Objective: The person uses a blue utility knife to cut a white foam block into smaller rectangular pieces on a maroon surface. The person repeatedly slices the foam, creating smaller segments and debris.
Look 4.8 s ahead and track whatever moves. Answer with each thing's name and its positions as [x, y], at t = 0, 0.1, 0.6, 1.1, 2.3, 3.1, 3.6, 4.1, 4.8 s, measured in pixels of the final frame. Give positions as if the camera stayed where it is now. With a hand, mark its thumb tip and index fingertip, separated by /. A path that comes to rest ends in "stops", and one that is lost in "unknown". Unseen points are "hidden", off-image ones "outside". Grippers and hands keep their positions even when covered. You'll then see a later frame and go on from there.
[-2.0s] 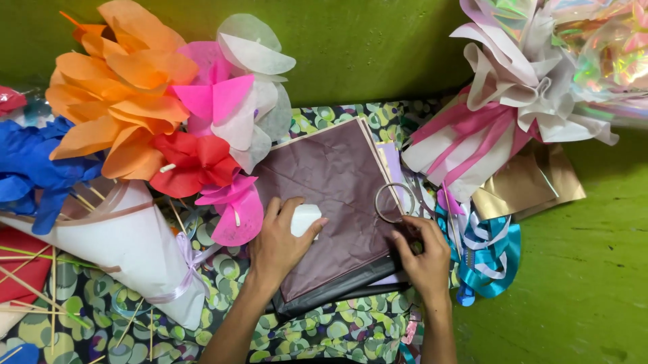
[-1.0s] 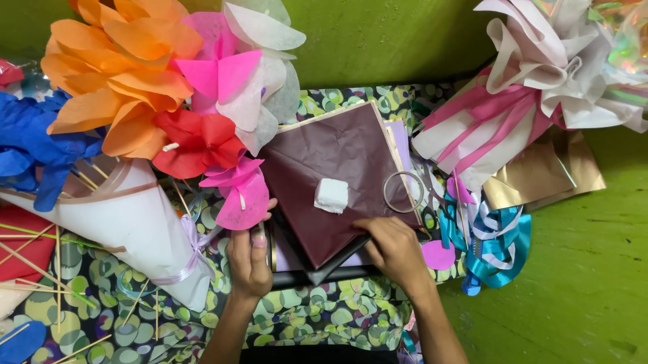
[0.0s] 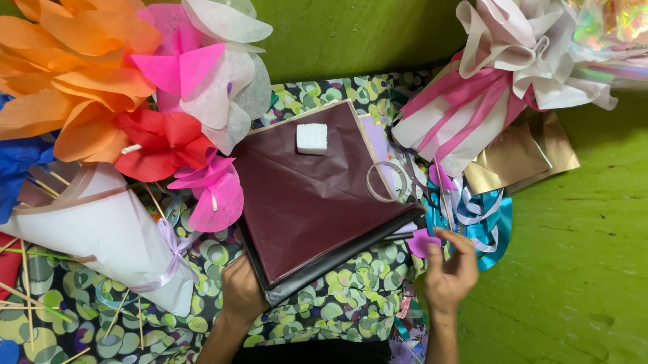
small white foam cube: [312, 139] [312, 139] [312, 139] [312, 139] [306, 117] [301, 190] [307, 206] [292, 195] [292, 195]
blue utility knife: [457, 258] [457, 258] [457, 258] [457, 258] [513, 246] [410, 219] [425, 218] [360, 213] [332, 206]
stack of maroon and black wrapping sheets: [319, 197] [318, 195] [314, 181] [315, 181] [316, 196] stops
left hand: [276, 265]/[266, 276] [265, 255]/[264, 261] [257, 249]/[258, 248] [256, 248]/[258, 248] [324, 144]/[303, 105] [309, 206]/[304, 177] [320, 222]/[305, 187] [323, 224]/[324, 213] [313, 226]/[305, 216]
right hand: [432, 245]/[439, 236] [469, 243]/[469, 241] [415, 221]/[417, 213] [395, 225]/[396, 218] [504, 242]/[517, 245] [388, 221]/[398, 220] [416, 219]/[406, 213] [358, 217]/[342, 209] [319, 212]/[309, 208]

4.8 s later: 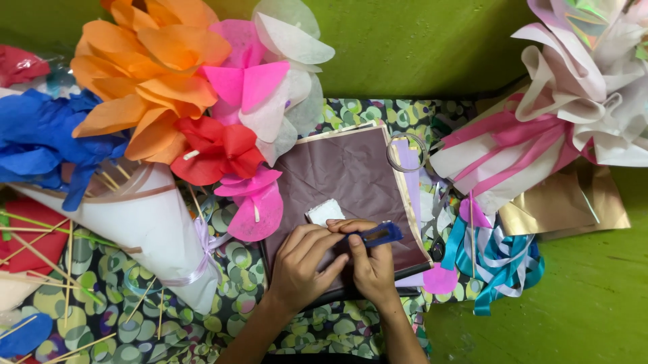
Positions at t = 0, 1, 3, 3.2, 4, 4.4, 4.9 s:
large white foam block: hidden hidden hidden hidden [269, 270] [361, 233] [353, 208]
blue utility knife: [375, 236] [312, 241] [323, 233] [322, 232] [400, 224] [441, 220] [430, 225]
right hand: [353, 235]/[342, 228] [301, 245]/[290, 244] [319, 237]/[307, 233] [318, 236]/[307, 233] [332, 247]/[335, 226] [422, 222]/[412, 229] [415, 229]/[402, 229]

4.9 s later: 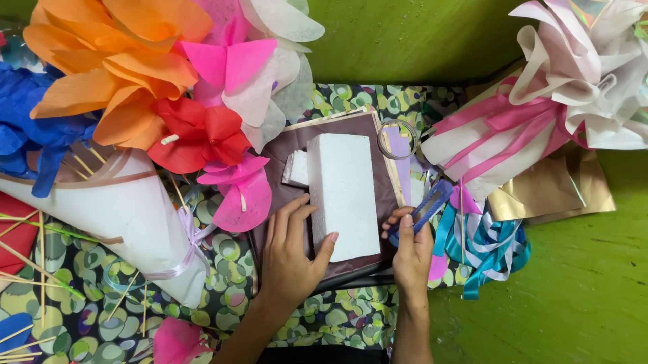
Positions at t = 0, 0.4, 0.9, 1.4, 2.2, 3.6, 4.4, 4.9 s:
large white foam block: [344, 196] [356, 181] [343, 188] stops
blue utility knife: [422, 212] [408, 220] [400, 223] [401, 215] [382, 187] [360, 155] [367, 177] [359, 158]
left hand: [333, 233]/[317, 210] [322, 195]/[324, 173] [355, 199]/[337, 162] [359, 206]/[343, 164] [341, 173]/[335, 167] [333, 159]/[342, 150] stops
right hand: [407, 216]/[394, 217] [357, 228]/[390, 201] [373, 224]/[380, 204] [388, 237]/[388, 223] [386, 199]/[388, 199] [368, 192]/[367, 157] [374, 201]/[375, 179] [368, 187]/[361, 162]

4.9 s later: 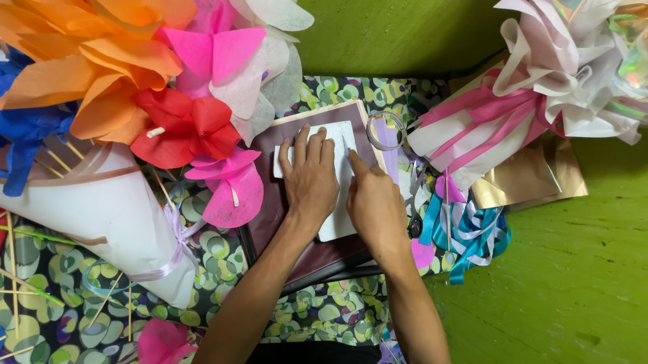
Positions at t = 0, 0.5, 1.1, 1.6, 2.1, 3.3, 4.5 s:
blue utility knife: [348, 152] [354, 170] [358, 218] [365, 233] [409, 213] [348, 138] [361, 199]
right hand: [358, 181]/[351, 156] [355, 194]/[355, 170] [361, 251]/[365, 219] [392, 278]/[373, 232] [412, 244]/[416, 208] [362, 172]/[350, 141] [376, 242]/[361, 204]

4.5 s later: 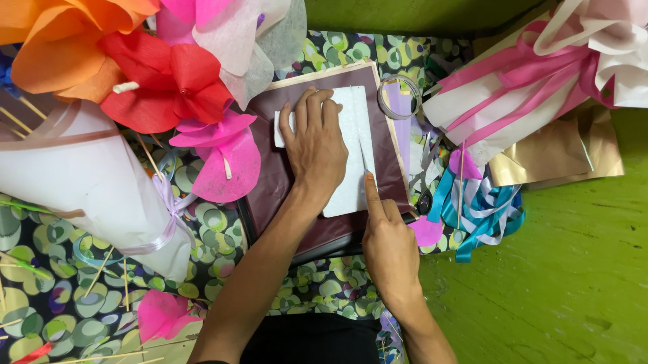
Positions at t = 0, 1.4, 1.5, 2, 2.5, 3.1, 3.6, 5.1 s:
large white foam block: [342, 152] [345, 146] [345, 148] [345, 149] [353, 153] [344, 148] [340, 145] [374, 196]
blue utility knife: [367, 172] [370, 205] [370, 206] [371, 230] [382, 245] [374, 217] [368, 200] [421, 234]
left hand: [331, 118]/[337, 113] [318, 131]/[336, 111] [321, 129]/[337, 113] [328, 113]/[335, 109] [347, 129]/[355, 108] [338, 211]/[351, 199] [345, 206]/[350, 196] [391, 251]/[381, 200]
right hand: [381, 218]/[367, 177] [374, 247]/[373, 211] [374, 247]/[372, 212] [379, 278]/[379, 239] [383, 284]/[389, 256] [374, 255]/[380, 226] [372, 239]/[375, 206] [428, 277]/[430, 240]

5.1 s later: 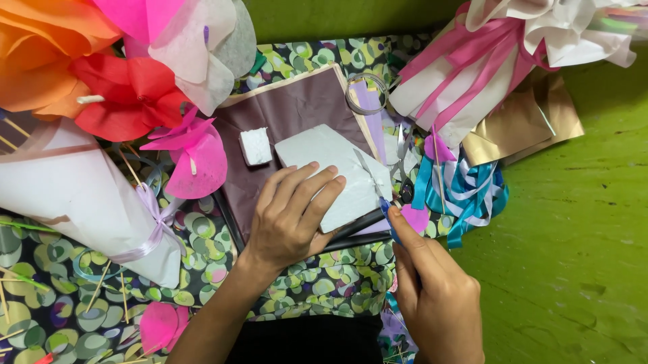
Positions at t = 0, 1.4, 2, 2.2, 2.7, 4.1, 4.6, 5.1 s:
large white foam block: [334, 177] [328, 150] [324, 128] [324, 131] [318, 120] [332, 127] stops
blue utility knife: [387, 209] [361, 182] [347, 174] [346, 174] [343, 169] [337, 171] [333, 161] [337, 175]
left hand: [356, 227]/[341, 180] [337, 173]/[324, 130] [327, 142]/[309, 100] [328, 154]/[314, 111] [319, 136]/[300, 95] [329, 147]/[318, 104] [324, 142]/[310, 99] [328, 145]/[314, 102]
right hand: [399, 251]/[393, 213] [371, 224]/[370, 187] [359, 219]/[353, 183] [361, 222]/[354, 183] [354, 215]/[349, 175] [345, 208]/[339, 176] [340, 195]/[334, 164] [349, 209]/[342, 178]

